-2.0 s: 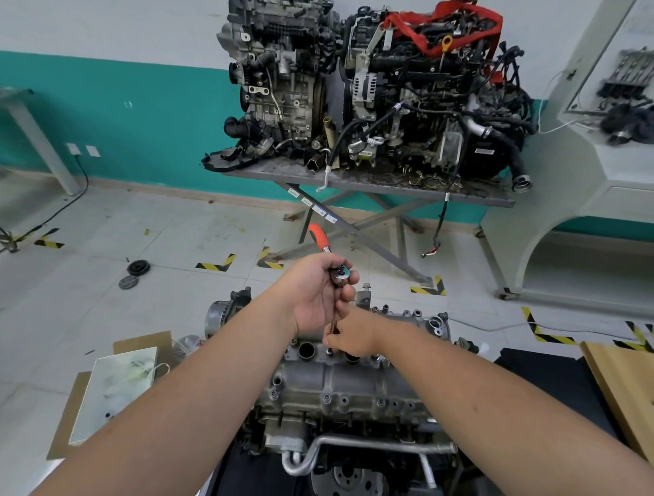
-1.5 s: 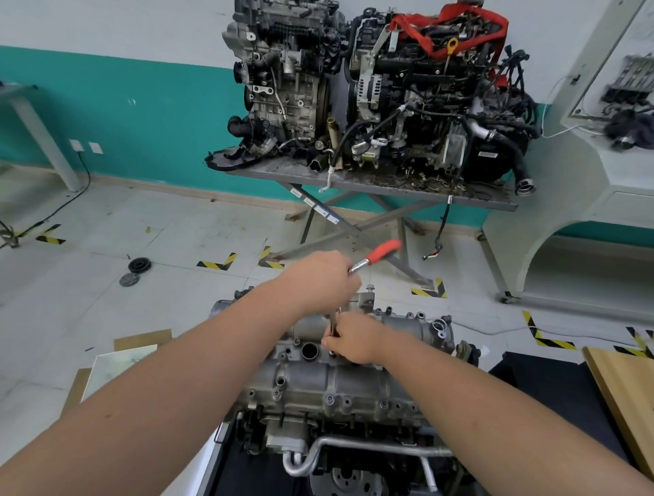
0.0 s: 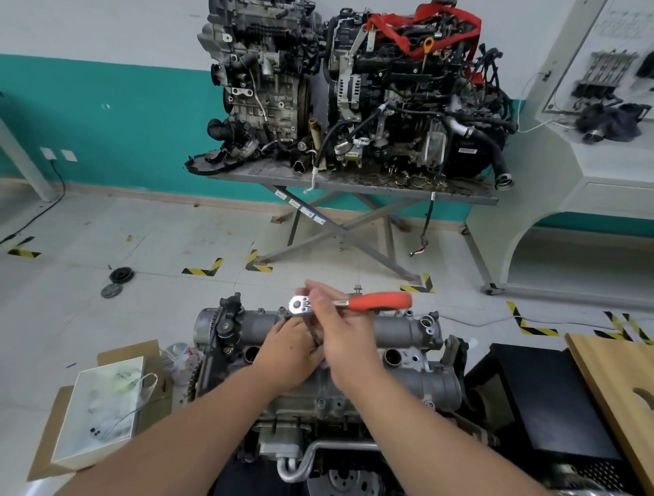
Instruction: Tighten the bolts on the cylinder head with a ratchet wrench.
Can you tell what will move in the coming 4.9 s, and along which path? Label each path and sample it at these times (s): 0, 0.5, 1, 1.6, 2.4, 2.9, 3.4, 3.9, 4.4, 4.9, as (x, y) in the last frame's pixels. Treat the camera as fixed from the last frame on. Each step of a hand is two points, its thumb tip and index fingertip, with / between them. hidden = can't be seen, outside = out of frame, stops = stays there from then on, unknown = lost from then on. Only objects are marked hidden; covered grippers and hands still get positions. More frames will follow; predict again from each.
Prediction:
red-handled ratchet wrench with extension: (345, 303) (277, 306) (341, 272) (286, 297) (324, 312) (304, 267) (330, 305) (300, 274) (360, 293) (303, 302)
left hand: (324, 344)/(318, 342) (324, 339)/(319, 319) (322, 338)/(318, 349) (322, 337)/(320, 334) (308, 345)/(309, 354) (326, 338)/(311, 358) (314, 336)/(306, 355) (327, 338)/(314, 355) (325, 335)/(311, 356) (322, 337)/(316, 352)
right hand: (309, 292)/(298, 290) (300, 304)/(295, 283) (304, 280)/(323, 277) (291, 303)/(287, 275) (300, 294)/(289, 281) (304, 273)/(306, 290) (297, 285)/(287, 267) (308, 276)/(319, 286) (326, 270)/(315, 262) (313, 294)/(303, 279)

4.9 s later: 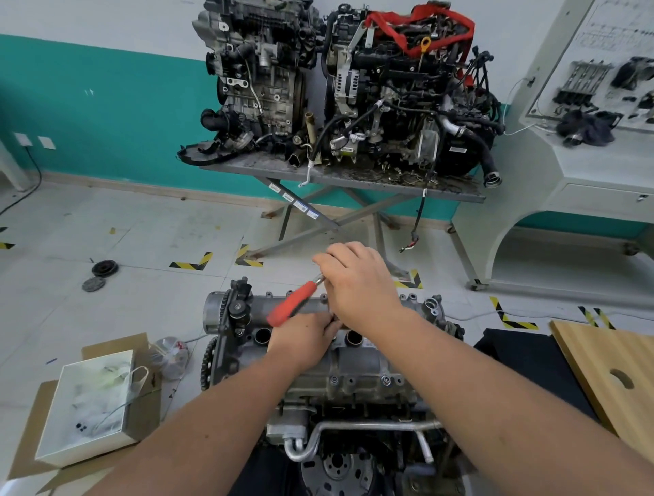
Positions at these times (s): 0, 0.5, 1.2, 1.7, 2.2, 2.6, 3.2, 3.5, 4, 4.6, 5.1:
red-handled ratchet wrench with extension: (317, 282) (332, 243) (325, 300) (299, 274) (369, 257) (353, 284) (291, 282) (349, 246) (342, 297) (329, 246) (365, 273)
left hand: (332, 318)/(325, 333) (337, 321)/(328, 333) (319, 326)/(320, 317) (327, 316)/(326, 329) (337, 315)/(329, 336) (317, 318)/(319, 337) (333, 317)/(328, 333) (341, 316)/(325, 338) (321, 317)/(320, 333) (338, 317)/(324, 338) (333, 314)/(321, 336)
right hand: (331, 271)/(320, 258) (335, 256)/(334, 266) (301, 276)/(295, 262) (301, 273)/(314, 248) (333, 254)/(337, 256) (325, 259)/(319, 244) (300, 277)/(305, 264) (335, 260)/(334, 259) (323, 274)/(308, 255) (336, 253)/(337, 269) (335, 256)/(324, 248)

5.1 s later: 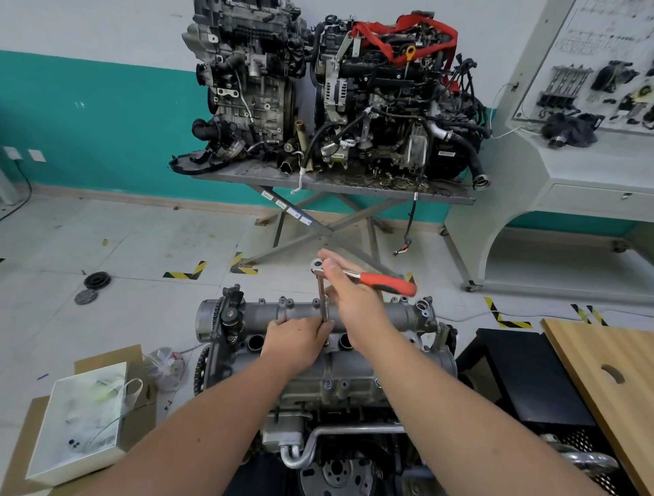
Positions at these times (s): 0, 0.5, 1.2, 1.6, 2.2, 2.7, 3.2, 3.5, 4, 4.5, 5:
red-handled ratchet wrench with extension: (355, 276) (290, 287) (290, 276) (290, 269) (289, 280) (306, 256) (359, 261) (358, 290) (316, 291) (333, 257) (362, 265)
left hand: (326, 318)/(314, 341) (319, 320)/(322, 328) (325, 320)/(319, 338) (322, 324)/(322, 330) (332, 321)/(322, 338) (295, 257)/(314, 260) (361, 264)/(355, 276) (368, 289)/(345, 283) (335, 259)/(354, 264) (355, 269)/(356, 279) (345, 264)/(345, 270)
right hand: (324, 260)/(314, 253) (292, 284)/(295, 262) (288, 273)/(317, 286) (289, 266)/(313, 286) (314, 274)/(315, 274) (308, 275)/(301, 269) (313, 319)/(315, 296) (325, 335)/(326, 336) (323, 335)/(325, 335) (327, 330)/(333, 343) (323, 327)/(328, 338)

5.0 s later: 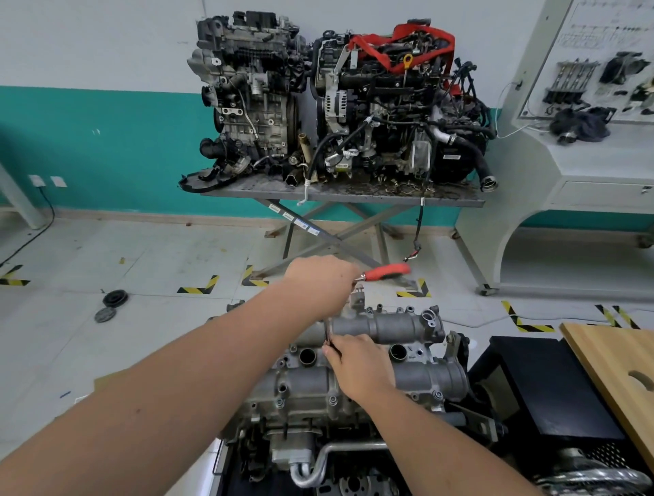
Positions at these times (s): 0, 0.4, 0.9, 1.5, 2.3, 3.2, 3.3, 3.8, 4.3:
red-handled ratchet wrench with extension: (363, 277) (349, 314) (323, 265) (356, 272) (298, 273) (363, 309) (357, 317) (316, 279) (352, 280)
left hand: (345, 278)/(346, 283) (369, 291)/(348, 299) (336, 264)/(343, 278) (346, 276)/(340, 280) (314, 261)/(339, 270) (374, 294)/(339, 304) (376, 298)/(340, 302) (339, 270)/(350, 287) (356, 281)/(334, 285)

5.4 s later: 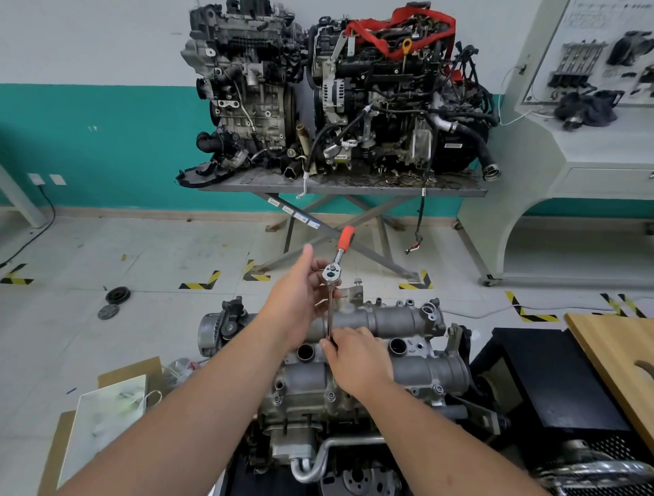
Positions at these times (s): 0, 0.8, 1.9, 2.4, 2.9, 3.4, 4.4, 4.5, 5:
red-handled ratchet wrench with extension: (339, 256) (357, 275) (352, 268) (310, 295) (365, 282) (355, 276) (372, 245) (373, 244) (367, 247)
left hand: (311, 248)/(334, 267) (369, 275)/(342, 280) (347, 270)/(337, 279) (326, 263)/(346, 259) (352, 277)/(353, 292) (349, 277)/(364, 294) (382, 321)/(373, 341) (384, 318)/(375, 341) (384, 316)/(377, 338)
right hand: (324, 336)/(334, 348) (323, 338)/(331, 345) (322, 339)/(331, 347) (329, 338)/(335, 347) (361, 265)/(333, 290) (325, 271)/(322, 283) (373, 270)/(362, 257) (377, 267)/(363, 256) (383, 264)/(366, 258)

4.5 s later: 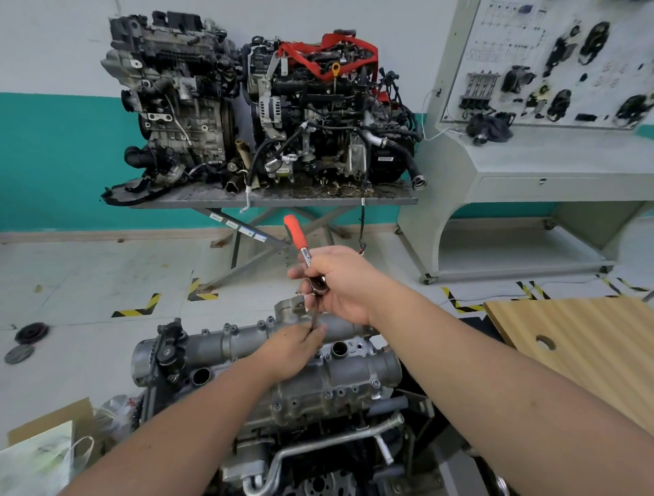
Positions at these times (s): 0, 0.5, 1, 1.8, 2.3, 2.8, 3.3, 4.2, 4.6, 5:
red-handled ratchet wrench with extension: (307, 256) (302, 258) (302, 260) (309, 321) (293, 270) (315, 304) (307, 262) (279, 283) (304, 268) (318, 304)
left hand: (323, 323)/(317, 347) (324, 322)/(319, 344) (326, 324)/(322, 346) (311, 344)/(304, 342) (322, 338)/(311, 355) (312, 338)/(307, 337) (322, 335)/(312, 348) (321, 334)/(312, 348) (324, 334)/(313, 354) (309, 342)/(307, 356)
right hand: (309, 276)/(295, 268) (316, 273)/(300, 269) (316, 274)/(303, 270) (304, 307)/(292, 305) (297, 280)/(299, 290) (297, 284)/(292, 274) (301, 272)/(300, 276) (284, 277)/(294, 271) (291, 284)/(293, 282) unknown

